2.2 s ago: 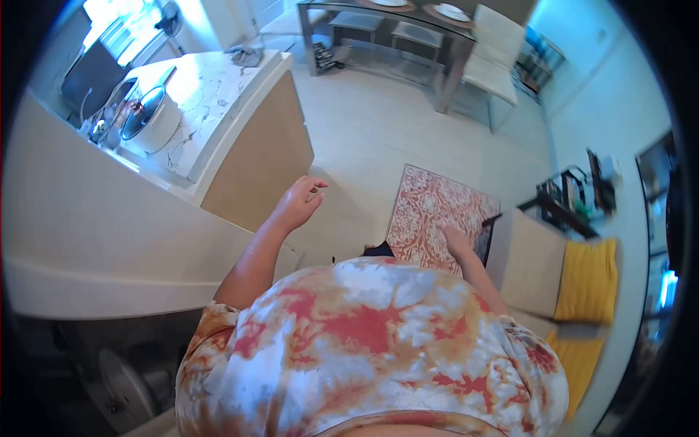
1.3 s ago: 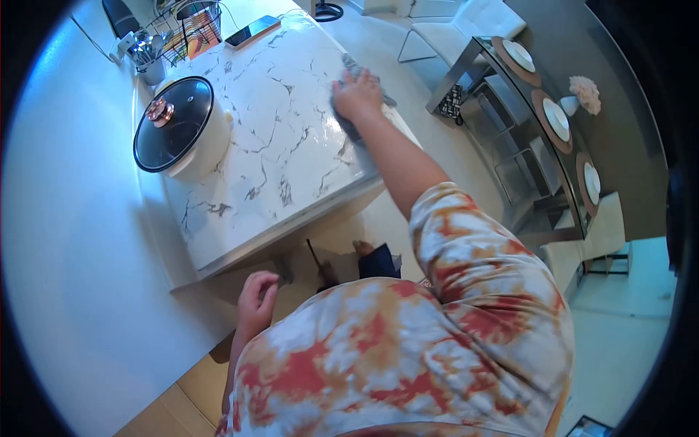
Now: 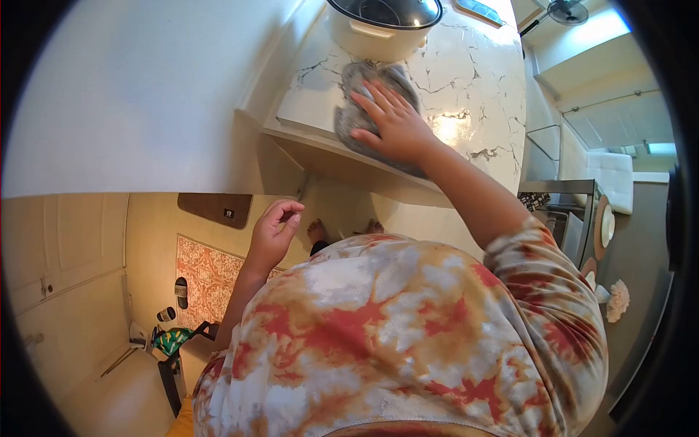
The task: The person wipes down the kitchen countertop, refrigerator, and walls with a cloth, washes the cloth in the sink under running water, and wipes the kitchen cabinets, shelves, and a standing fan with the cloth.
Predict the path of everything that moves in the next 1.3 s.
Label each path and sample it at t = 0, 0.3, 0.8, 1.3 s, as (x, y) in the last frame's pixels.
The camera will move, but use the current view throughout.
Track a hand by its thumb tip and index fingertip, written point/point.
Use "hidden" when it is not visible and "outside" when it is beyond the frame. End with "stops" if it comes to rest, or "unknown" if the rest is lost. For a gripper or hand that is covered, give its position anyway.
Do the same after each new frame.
gray cleaning cloth: (377, 109) (317, 81) (299, 130) (488, 214)
left hand: (298, 214)/(299, 207) (270, 217)/(272, 209) (265, 219)/(267, 208) (350, 211)/(353, 200)
right hand: (358, 126)/(358, 91) (291, 90)/(291, 67) (300, 160)/(283, 144) (469, 213)/(456, 202)

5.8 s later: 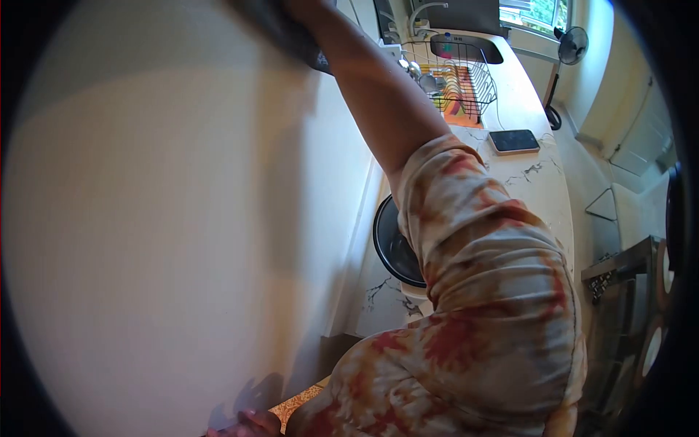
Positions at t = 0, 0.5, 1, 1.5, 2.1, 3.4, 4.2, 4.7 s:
gray cleaning cloth: (286, 31) (380, 110) (369, 163) (229, 410) (248, 128) (353, 419) (399, 156) (402, 138)
right hand: outside (362, 75)/(367, 71) (352, 122)/(359, 115) (245, 421)/(217, 428) (229, 145)/(222, 103) (352, 415)/(330, 389) (538, 325)/(542, 311) (538, 323)/(540, 313)

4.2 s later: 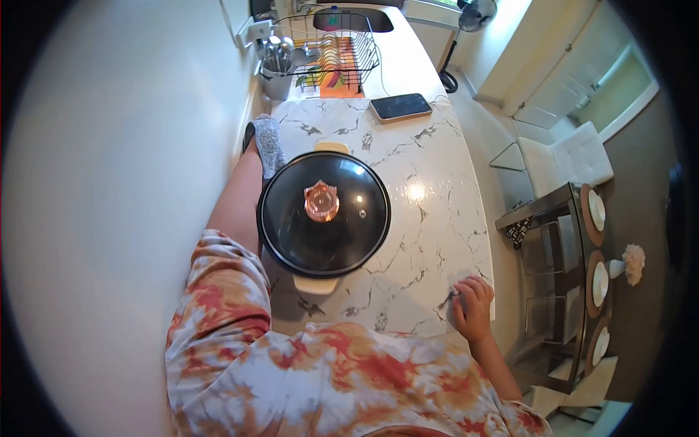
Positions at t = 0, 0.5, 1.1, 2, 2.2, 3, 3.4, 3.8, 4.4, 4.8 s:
gray cleaning cloth: (265, 142) (272, 121) (255, 181) (299, 339) (359, 322) (478, 289) (466, 242) (452, 200) (461, 179) (461, 179)
left hand: (282, 119)/(272, 114) (290, 107)/(282, 103) (275, 171)/(266, 163) (322, 323)/(295, 306) (382, 304)/(361, 284) (489, 273)/(463, 259) (472, 224)/(454, 208) (457, 188)/(436, 177) (462, 197)/(439, 195) (306, 265)/(303, 261)
right hand: (458, 297)/(459, 283) (458, 295)/(457, 285) (457, 300)/(458, 289) (477, 301)/(477, 292) (487, 298)/(484, 292) (521, 227)/(513, 226) (498, 156)/(490, 155) (383, 53)/(371, 53) (459, 187)/(447, 188) (430, 143)/(421, 141)

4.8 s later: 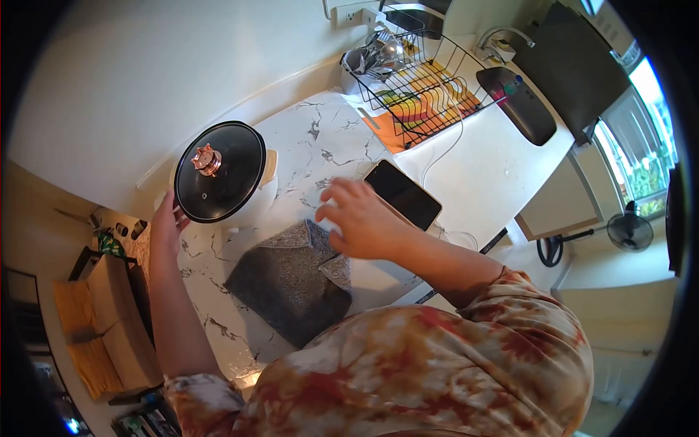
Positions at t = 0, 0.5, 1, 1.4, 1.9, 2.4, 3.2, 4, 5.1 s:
gray cleaning cloth: (293, 282) (240, 301) (291, 206) (211, 236) (250, 161) (300, 157) (360, 295) (333, 127) (424, 236)
cream pot with glass lid: (225, 175) (236, 172) (187, 172) (134, 216) (170, 206) (204, 188) stops
smartphone in pink case: (404, 194) (404, 194) (404, 194) (404, 194) (404, 194) (404, 194) (403, 198) (255, 194) (235, 269)
white charging cable: (452, 144) (452, 144) (452, 144) (452, 144) (452, 144) (452, 144) (452, 144) (431, 124) (477, 218)
left hand: (168, 188)/(182, 188) (180, 156)/(196, 150) (131, 179)/(141, 169) (90, 239)/(98, 224) (124, 230)/(133, 216) (155, 205)/(163, 190) (396, 212)/(429, 184) (295, 224)/(243, 161) (243, 298)/(216, 258)
right hand: (330, 238)/(320, 226) (254, 333)/(229, 327) (284, 188)/(281, 170) (202, 258)/(201, 232) (241, 149)/(240, 134) (293, 165)/(289, 149) (348, 325)/(330, 310) (317, 125)/(317, 106) (431, 261)/(421, 236)

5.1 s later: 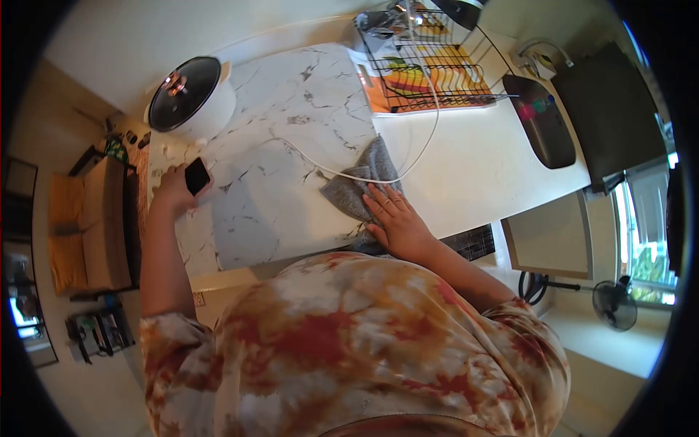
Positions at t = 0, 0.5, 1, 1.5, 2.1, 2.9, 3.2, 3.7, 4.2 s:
gray cleaning cloth: (366, 191) (365, 197) (366, 206) (362, 192) (373, 189) (423, 168) (421, 140) (503, 127) (503, 129)
smartphone in pink case: (196, 177) (177, 181) (171, 179) stops
white charging cable: (402, 175) (402, 175) (426, 135) (296, 22) (302, 31) (302, 69) (302, 82) stops
metal fork: hidden hidden hidden hidden hidden (384, 7) (353, 67) (385, 31) (358, 41)
left hand: (192, 204)/(183, 163) (171, 193)/(178, 160) (400, 162)/(396, 150) (297, 46)/(298, 63) (338, 31)/(337, 23) outside (336, 19)/(322, 21) (398, 36)/(386, 28) (386, 36)/(383, 29)
right hand: (370, 224)/(367, 194) (369, 219)/(367, 193) (369, 218)/(368, 191) (369, 216)/(369, 191) (387, 215)/(384, 191) (420, 201)/(403, 188) (408, 155)/(399, 136) (494, 135)/(495, 120) (493, 134)/(494, 119)

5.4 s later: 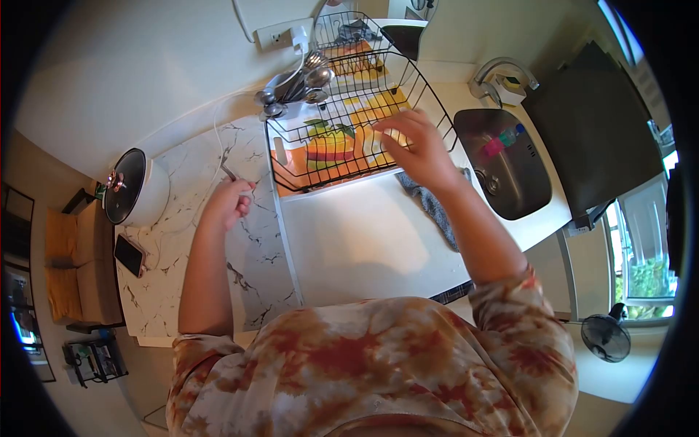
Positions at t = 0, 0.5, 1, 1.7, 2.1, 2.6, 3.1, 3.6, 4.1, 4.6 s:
gray cleaning cloth: (433, 202) (433, 202) (441, 199) (371, 287) (404, 288) (393, 311) (384, 304) (374, 300) (371, 296) (415, 253)
metal fork: (230, 175) (236, 226) (295, 237) (327, 301) (327, 317) (327, 336) (322, 333) (330, 320) hidden hidden
left hand: (248, 179)/(245, 178) (236, 209)/(255, 183) (307, 214)/(317, 207) (369, 260)/(379, 265) (382, 306)/(379, 305) (388, 300)/(386, 310) (390, 297)/(383, 305) (373, 282)/(385, 281) (373, 290)/(380, 287) (304, 217)/(309, 229)
right hand: (388, 137)/(383, 128) (267, 166)/(259, 161) (426, 210)/(430, 193) (375, 258)/(361, 253) (447, 252)/(430, 251) (405, 291)/(408, 269) (415, 268)/(402, 259) (394, 280)/(379, 267) (406, 266)/(388, 263) (460, 225)/(438, 219)

